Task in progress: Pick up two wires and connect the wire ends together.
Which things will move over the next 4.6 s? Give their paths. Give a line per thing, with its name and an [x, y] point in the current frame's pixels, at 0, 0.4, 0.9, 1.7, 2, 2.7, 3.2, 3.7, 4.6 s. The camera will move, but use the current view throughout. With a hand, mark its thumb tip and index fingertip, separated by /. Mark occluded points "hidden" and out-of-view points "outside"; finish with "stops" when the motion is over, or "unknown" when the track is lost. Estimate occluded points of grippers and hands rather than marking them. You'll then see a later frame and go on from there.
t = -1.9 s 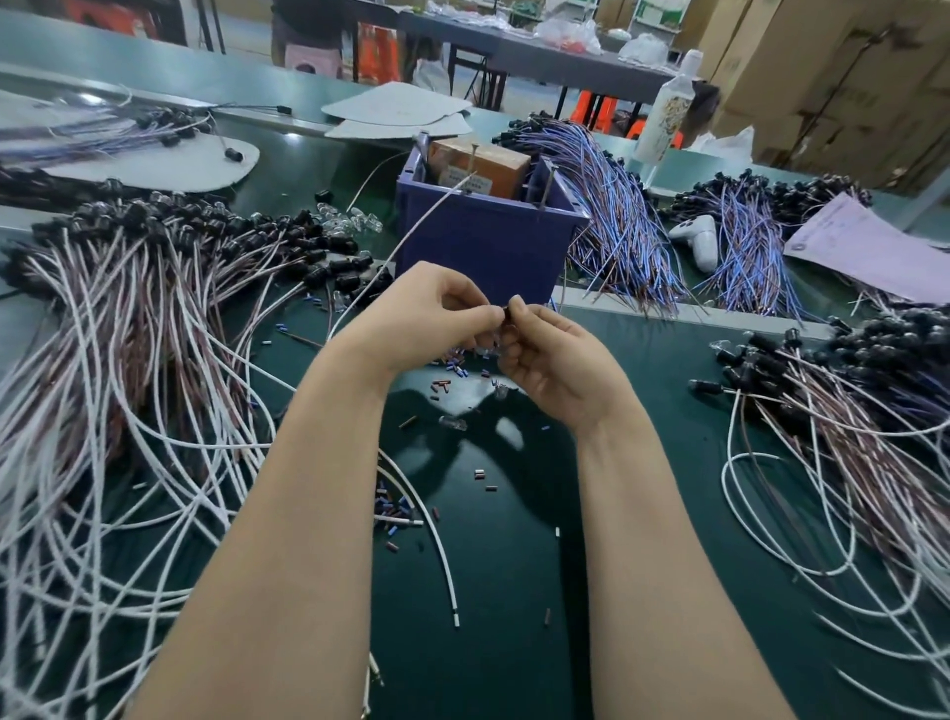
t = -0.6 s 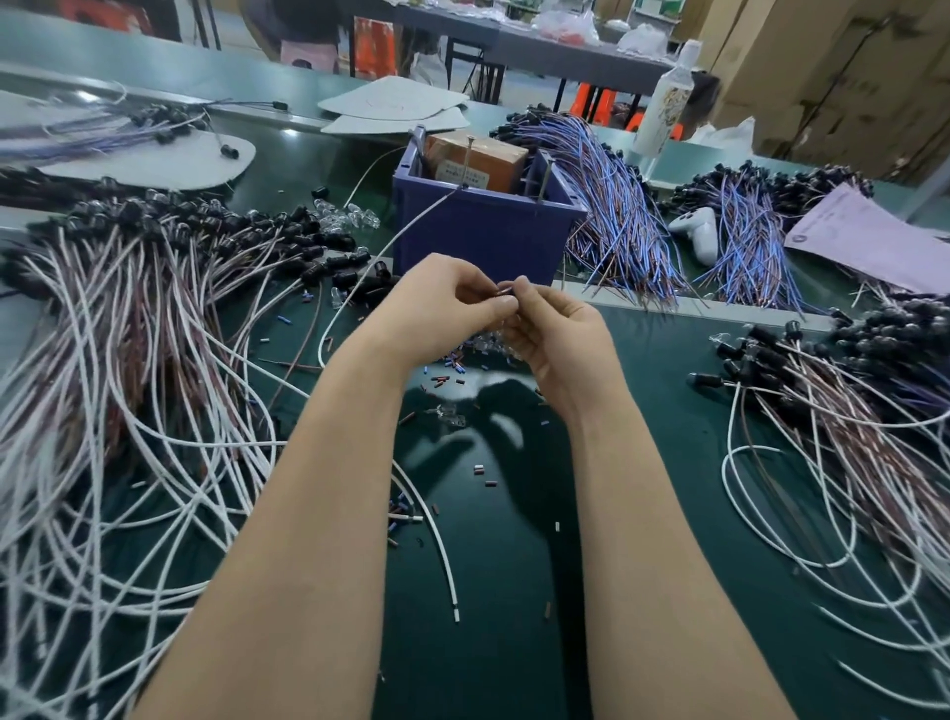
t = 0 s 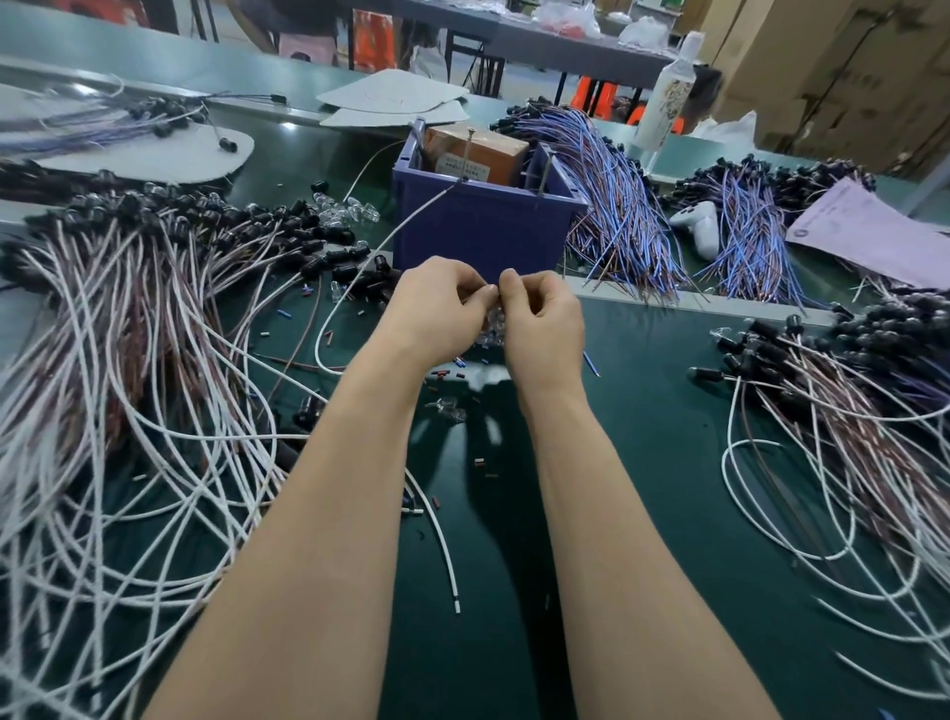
white and brown wire pair with black bulb socket: [496, 294] [549, 275] [495, 291] [487, 290] [498, 284] [485, 298] [441, 256] [456, 275] [477, 289]
left hand: [495, 284]/[498, 300] [541, 267]/[545, 281] [496, 292]/[492, 292] [482, 284]/[482, 296] [493, 284]/[492, 293] [484, 290]/[478, 311] [441, 248]/[441, 242] [448, 280]/[466, 271] [466, 294]/[483, 283]
right hand: [505, 271]/[498, 297] [475, 316]/[471, 311] [501, 287]/[486, 296] [494, 283]/[483, 289] [499, 280]/[491, 286] [541, 282]/[524, 296] [463, 326]/[472, 320] [498, 278]/[496, 271] [492, 283]/[487, 281]

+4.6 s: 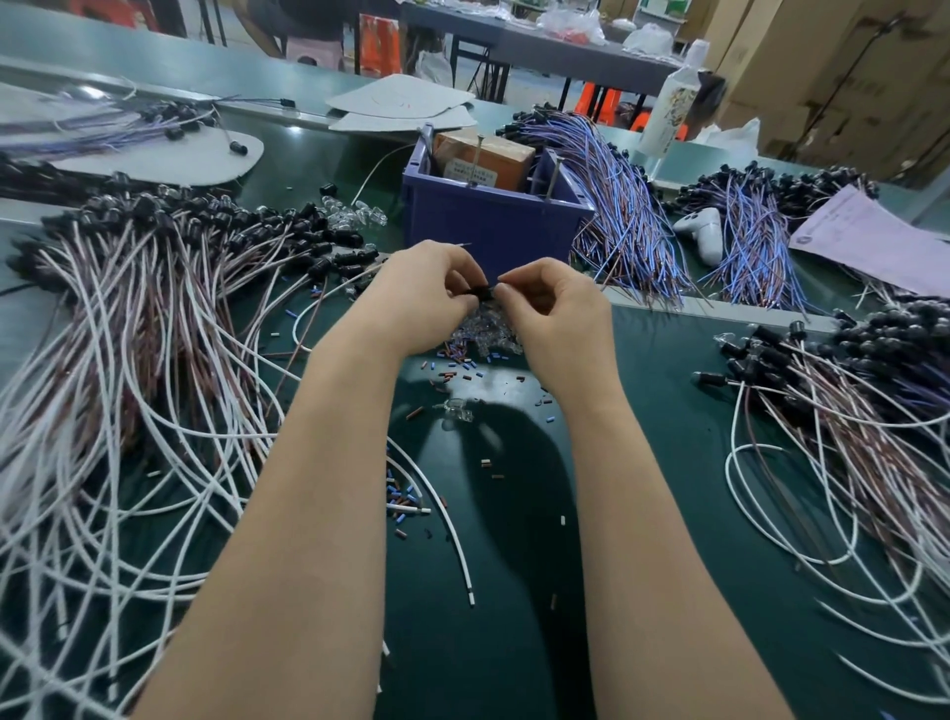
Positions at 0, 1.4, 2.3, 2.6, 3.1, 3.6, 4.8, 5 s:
white and brown wire pair with black bulb socket: [484, 292] [486, 270] [494, 251] [476, 235] [502, 219] [519, 275] [480, 353] [486, 356]
left hand: [473, 297]/[489, 286] [542, 277]/[533, 352] [379, 209]/[421, 226] [412, 241]/[438, 228] [458, 218]/[459, 223] [527, 265]/[530, 275] [422, 181]/[435, 176] [433, 184]/[442, 179]
right hand: [499, 287]/[494, 285] [595, 283]/[580, 288] [569, 309]/[572, 300] [482, 251]/[488, 223] [536, 241]/[502, 269] [531, 222]/[507, 235] [598, 265]/[611, 257] [610, 267]/[595, 247]

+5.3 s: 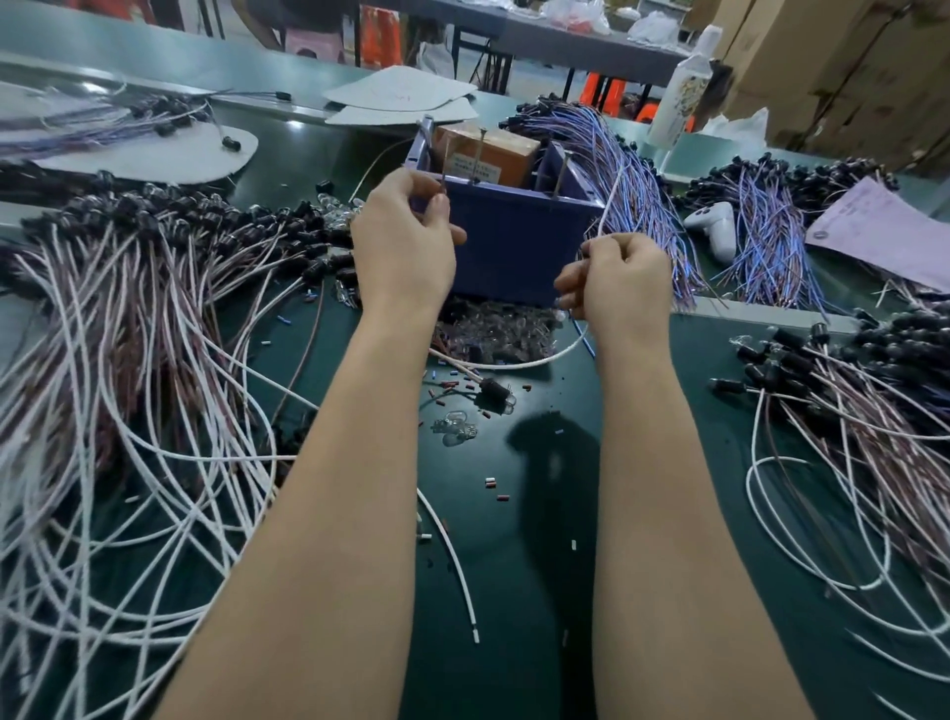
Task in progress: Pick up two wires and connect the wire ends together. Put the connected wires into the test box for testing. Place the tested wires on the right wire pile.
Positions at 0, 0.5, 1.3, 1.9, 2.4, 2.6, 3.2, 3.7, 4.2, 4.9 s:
white and brown wire pair with black bulb socket: [490, 371] [494, 387] [494, 392] [496, 397] [487, 400] [471, 397] outside outside [893, 435] hidden
left hand: [435, 191]/[446, 190] [432, 212]/[442, 215] [445, 218]/[461, 231] [453, 214]/[463, 223] [439, 199]/[459, 220] [420, 217]/[436, 236] outside outside/[938, 427] [878, 354]/[903, 372] [101, 201]/[85, 189]
right hand: [600, 245]/[584, 247] [578, 249]/[569, 260] [562, 233]/[555, 220] [560, 235]/[555, 219] [537, 254]/[508, 242] [478, 388]/[493, 382] outside outside [943, 390]/[940, 380] [183, 329]/[178, 327]

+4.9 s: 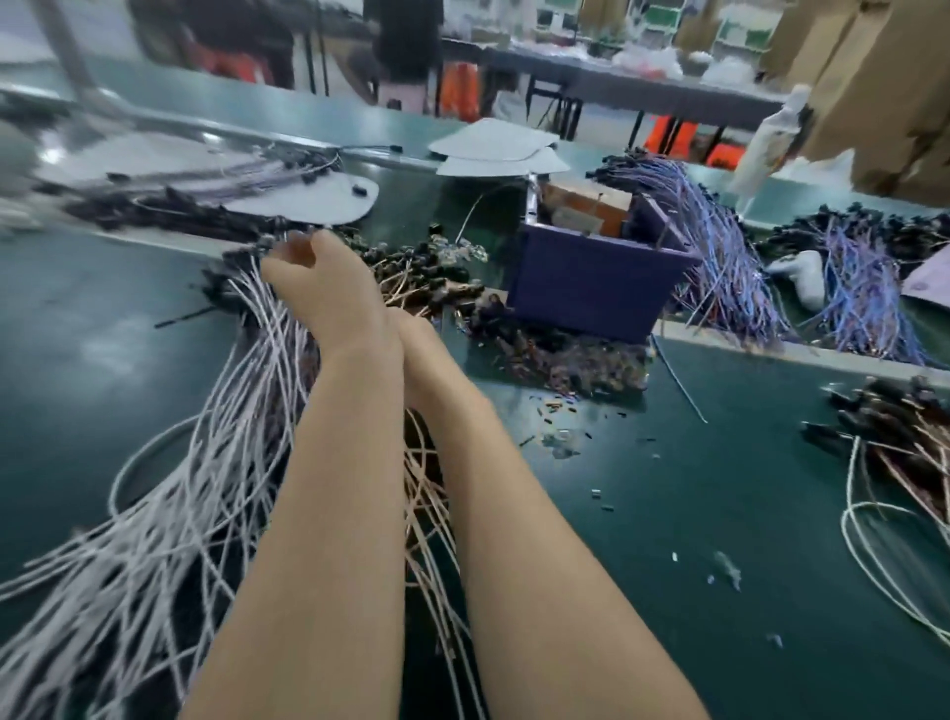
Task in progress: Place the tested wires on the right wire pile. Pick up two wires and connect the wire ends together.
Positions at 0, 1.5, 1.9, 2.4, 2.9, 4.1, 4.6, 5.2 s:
white and brown wire pair with black bulb socket: hidden [711, 263] [720, 252] [725, 299] [727, 285] [741, 295] [761, 315] [744, 298]
left hand: [322, 247]/[313, 239] [709, 240]/[710, 259] [630, 266]/[645, 304] [662, 310]/[682, 312] [619, 315]/[632, 337] [651, 324]/[654, 330] [607, 321]/[609, 334] [649, 333]/[645, 341]
right hand: [354, 344]/[345, 342] [679, 278]/[665, 278] [714, 297]/[705, 302] [629, 331]/[620, 335] [688, 314]/[684, 320] [678, 310]/[670, 318] [702, 320]/[696, 330] [679, 315]/[673, 325]

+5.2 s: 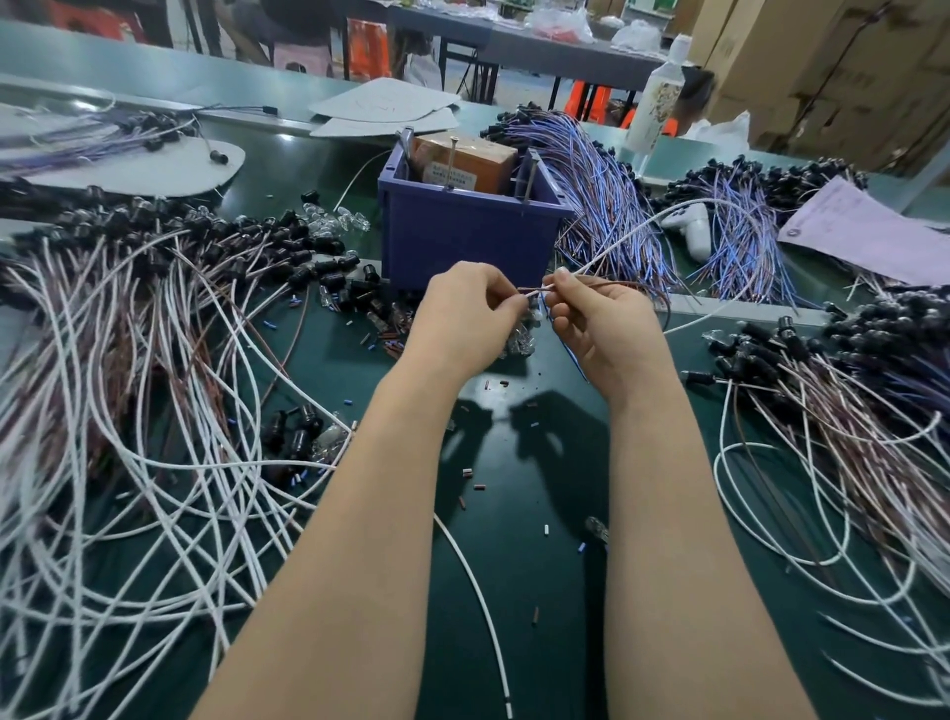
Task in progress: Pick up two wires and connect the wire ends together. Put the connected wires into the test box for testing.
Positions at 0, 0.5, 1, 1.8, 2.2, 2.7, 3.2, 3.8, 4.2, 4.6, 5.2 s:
white and brown wire pair with black bulb socket: [612, 248] [614, 243] [618, 241] [602, 288] [534, 291] [528, 350] [520, 364] [503, 359] [495, 364] [494, 363] [488, 371]
left hand: [522, 293]/[520, 303] [522, 287]/[537, 302] [516, 295]/[520, 311] [493, 241]/[523, 254] [429, 226]/[462, 248] [481, 219]/[490, 231] [432, 203]/[453, 226] [440, 204]/[447, 210] [432, 213]/[441, 219] [440, 212]/[447, 214] [455, 240]/[474, 264]
right hand: [554, 272]/[546, 282] [559, 262]/[548, 271] [554, 268]/[544, 278] [497, 249]/[493, 259] [534, 180]/[522, 211] [478, 245]/[466, 271] [528, 240]/[516, 248] [524, 235]/[517, 226] [525, 243]/[513, 237] [524, 246]/[515, 234] [495, 352]/[485, 346]

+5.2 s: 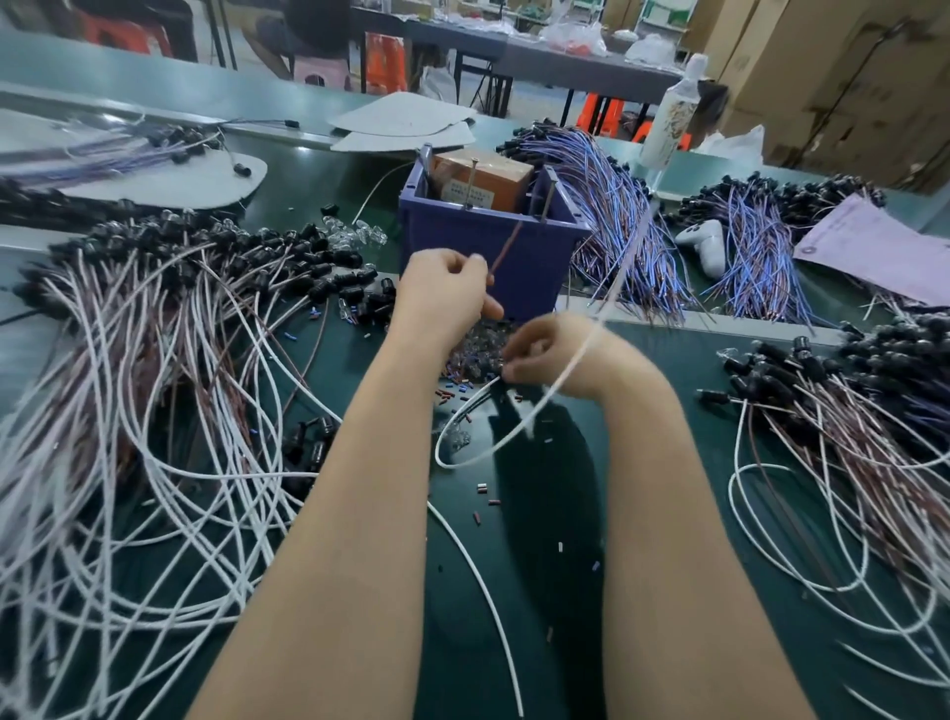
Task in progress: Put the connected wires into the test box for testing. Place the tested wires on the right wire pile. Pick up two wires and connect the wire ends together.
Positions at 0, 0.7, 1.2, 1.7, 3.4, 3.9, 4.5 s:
white and brown wire pair with black bulb socket: [502, 386] [736, 288] outside [876, 443] hidden hidden hidden
white and brown wire pair with black bulb socket: hidden hidden hidden hidden hidden [303, 184] [658, 258]
left hand: [472, 257]/[490, 282] [786, 136]/[799, 189] [911, 391]/[917, 414] [879, 372]/[886, 400] [284, 220]/[288, 200] [212, 192]/[198, 160] [553, 259]/[569, 288]
right hand: [509, 367]/[500, 361] [803, 192]/[721, 201] outside [902, 416]/[903, 407] [323, 320]/[316, 328] [331, 227]/[323, 231] [609, 237]/[605, 243]

